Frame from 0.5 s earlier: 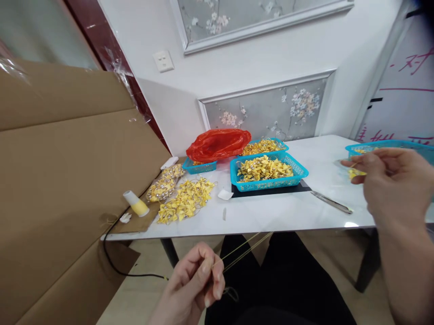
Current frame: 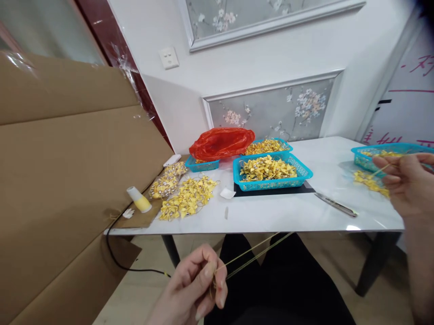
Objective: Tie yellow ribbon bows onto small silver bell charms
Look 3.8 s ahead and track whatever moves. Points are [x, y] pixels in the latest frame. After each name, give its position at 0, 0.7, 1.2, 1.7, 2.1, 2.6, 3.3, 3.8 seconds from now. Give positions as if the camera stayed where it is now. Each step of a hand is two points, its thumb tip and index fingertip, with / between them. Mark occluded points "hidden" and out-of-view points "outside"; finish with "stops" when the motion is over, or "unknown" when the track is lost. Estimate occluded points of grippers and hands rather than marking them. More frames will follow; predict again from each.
yellow thread with needle: [281, 236] [287, 253] [248, 275] [264, 266] [269, 263] [272, 261] [275, 265] [267, 270]
left hand: [222, 261]/[218, 279] [250, 271]/[246, 298] [232, 247]/[244, 263] [240, 267]/[237, 286] [248, 276]/[247, 252] [243, 270]/[246, 287] [265, 277]/[267, 292] [258, 273]/[252, 292]

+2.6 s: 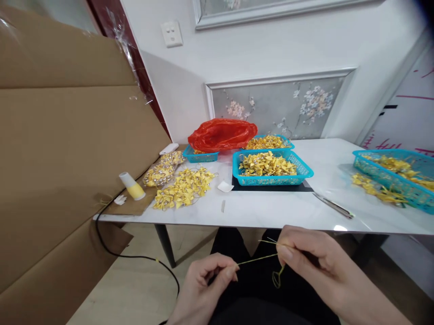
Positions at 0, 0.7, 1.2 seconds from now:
yellow thread with needle: [269, 257] [272, 262] [264, 267]
left hand: [238, 264]/[239, 281] [261, 274]/[261, 288] [254, 269]/[247, 288]
right hand: [276, 244]/[294, 277] [276, 242]/[297, 274] [268, 265]/[292, 295]

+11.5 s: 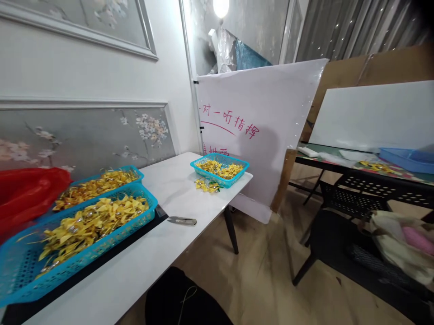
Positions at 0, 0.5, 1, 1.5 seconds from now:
yellow thread with needle: [186, 298] outside outside hidden

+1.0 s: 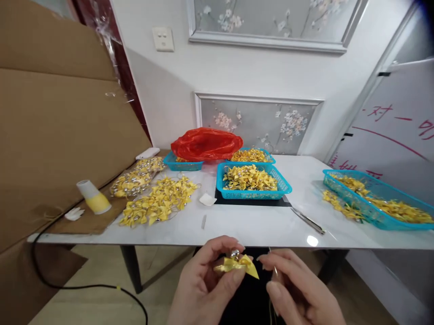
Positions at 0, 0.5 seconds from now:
yellow thread with needle: [271, 270] [268, 298]
yellow ribbon bow with silver bell: [237, 264] [252, 263]
left hand: [246, 263]/[239, 245] [257, 274]/[245, 246]

